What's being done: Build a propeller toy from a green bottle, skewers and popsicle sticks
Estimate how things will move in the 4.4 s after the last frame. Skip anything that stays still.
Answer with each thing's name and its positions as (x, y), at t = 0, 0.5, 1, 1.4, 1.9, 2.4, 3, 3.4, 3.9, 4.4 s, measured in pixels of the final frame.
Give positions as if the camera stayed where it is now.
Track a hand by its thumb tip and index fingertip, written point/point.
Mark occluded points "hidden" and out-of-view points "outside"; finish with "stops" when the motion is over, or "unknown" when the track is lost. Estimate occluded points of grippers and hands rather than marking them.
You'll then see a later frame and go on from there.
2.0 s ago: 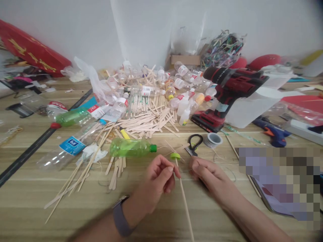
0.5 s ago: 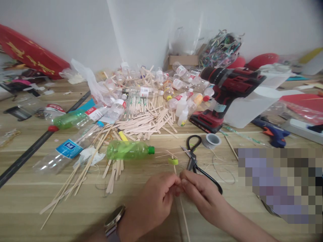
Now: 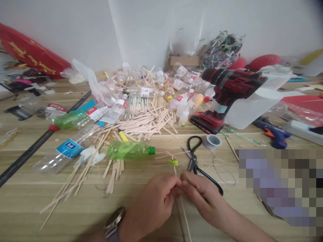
skewer propeller with lime cap and popsicle-stick blades: (175, 170) (172, 164) (170, 165) (170, 168) (169, 166) (170, 166) (175, 169) (176, 169) (176, 165) (177, 165)
thin string: (178, 179) (177, 177) (175, 178) (179, 180) (175, 177) (173, 178) (171, 178) (173, 177) (172, 175) (173, 173)
left hand: (168, 192)/(180, 196) (176, 168)/(174, 177) (176, 173)/(173, 176) (178, 180)/(177, 182) (176, 175)/(174, 179) (172, 179)/(169, 177) (166, 177)/(170, 181) (167, 177)/(172, 184) (158, 173)/(163, 172) (168, 168)/(172, 170)
right hand: (182, 178)/(188, 196) (183, 170)/(184, 188) (183, 173)/(187, 188) (181, 178)/(184, 191) (178, 177)/(176, 178) (179, 180)/(183, 190) (179, 175)/(174, 178) (174, 176)/(170, 179) (186, 179)/(184, 187) (182, 176)/(184, 183)

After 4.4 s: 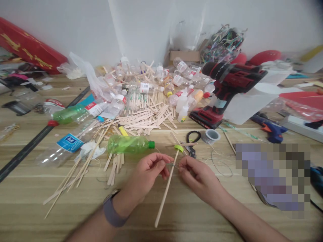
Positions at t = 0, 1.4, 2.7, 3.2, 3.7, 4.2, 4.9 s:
skewer propeller with lime cap and popsicle-stick blades: (176, 157) (175, 163) (173, 158) (174, 158) (173, 158) (170, 160) (170, 159)
thin string: (173, 165) (170, 175) (169, 169) (170, 169) (175, 170) (172, 172) (170, 172)
left hand: (168, 160)/(172, 162) (170, 166)/(173, 174) unknown
right hand: (181, 168)/(183, 175) (178, 177)/(177, 185) (179, 171)/(181, 178) (179, 172)/(181, 178) (182, 167)/(184, 176) (179, 170)/(180, 180) (174, 174)/(172, 176)

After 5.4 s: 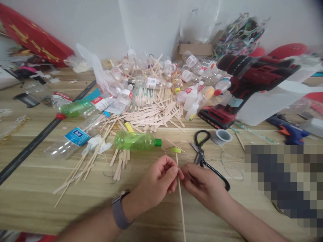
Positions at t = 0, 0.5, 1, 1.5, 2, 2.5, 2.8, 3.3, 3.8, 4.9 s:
skewer propeller with lime cap and popsicle-stick blades: (177, 160) (175, 163) (175, 165) (175, 166) (175, 167) (175, 167) (175, 167) (175, 167) (177, 169) (166, 157)
thin string: (179, 175) (178, 180) (178, 180) (178, 179) (178, 179) (179, 178) (179, 178) (178, 179) (177, 181) (169, 182)
left hand: (178, 164)/(176, 171) (178, 173)/(177, 180) (177, 177)/(177, 182) (176, 179)/(175, 184) (176, 180)/(176, 184) (176, 180)/(176, 184) (177, 180)/(177, 184) (177, 180)/(176, 184) (173, 164)/(170, 173) (172, 157)/(172, 166)
right hand: (185, 177)/(185, 186) (182, 183)/(185, 195) (180, 187)/(184, 198) (181, 189)/(185, 200) (182, 190)/(185, 200) (181, 190)/(185, 201) (181, 189)/(185, 201) (181, 190)/(184, 201) (186, 185)/(180, 190) (196, 175)/(185, 168)

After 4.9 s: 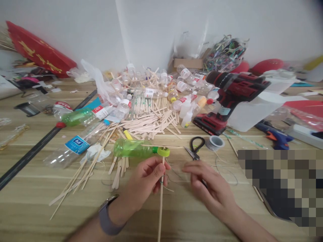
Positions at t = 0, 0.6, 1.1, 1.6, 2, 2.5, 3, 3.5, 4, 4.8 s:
skewer propeller with lime cap and popsicle-stick blades: (163, 162) (171, 170) (178, 164) (182, 161) (194, 144) (205, 140) (196, 141) (194, 142) (203, 143) (197, 147)
green plastic bottle with green cap: (135, 149) (135, 149) (135, 149) (135, 149) (135, 149) (135, 149) (135, 149) (139, 150) (163, 178) (168, 178)
thin string: (167, 188) (173, 199) (164, 159) (164, 161) (108, 154) (122, 157) (134, 160) (144, 170) (161, 188) (166, 185)
left hand: (168, 162)/(169, 171) (176, 172)/(174, 183) (131, 163)/(126, 170) (124, 157)/(121, 165) (103, 155)/(100, 163) unknown
right hand: (191, 179)/(181, 173) (171, 169)/(167, 170) (179, 159)/(178, 156) (183, 156)/(183, 155) (196, 142)/(196, 142) (205, 138)/(207, 138) (196, 139)/(198, 140) (195, 140)/(196, 141) (204, 141)/(204, 141) (196, 147)/(195, 143)

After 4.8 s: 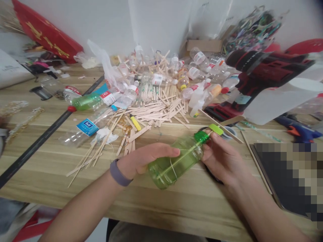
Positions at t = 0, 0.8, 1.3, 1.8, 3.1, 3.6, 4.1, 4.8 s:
skewer propeller with lime cap and popsicle-stick blades: (209, 134) (208, 133) (209, 134) (209, 134) (209, 134) (209, 134) (204, 135) (197, 135)
thin string: (173, 168) (175, 168) (175, 168) (175, 168) (177, 169) (177, 171) (180, 193) (185, 198)
left hand: (183, 151)/(185, 163) (180, 149)/(188, 167) (180, 150)/(189, 169) (180, 150)/(189, 170) (181, 149)/(190, 168) (180, 149)/(190, 170) (175, 140)/(192, 169) (181, 139)/(195, 161)

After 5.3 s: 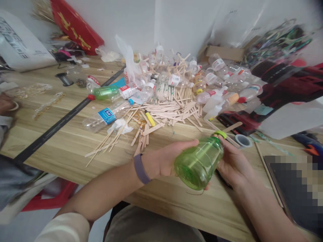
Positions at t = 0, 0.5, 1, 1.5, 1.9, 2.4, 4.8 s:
skewer propeller with lime cap and popsicle-stick blades: (217, 138) (218, 137) (224, 137) (268, 154) (280, 155) (291, 155) (277, 138)
green plastic bottle with green cap: (200, 161) (195, 164) (196, 164) (208, 161) (215, 153) (213, 143) (234, 141)
thin string: (196, 193) hidden hidden hidden (207, 174) (199, 167) (197, 165)
left hand: (198, 141)/(215, 170) (210, 154)/(205, 157) (214, 165)/(197, 149) (209, 186)/(204, 142) (205, 172)/(206, 138) (199, 152)/(180, 122) (203, 155)/(194, 132)
right hand: (215, 138)/(215, 136) (218, 136)/(216, 134) (225, 137)/(219, 136) (262, 155)/(253, 151) (262, 155)/(256, 155) (267, 149)/(260, 156) (271, 129)/(281, 136)

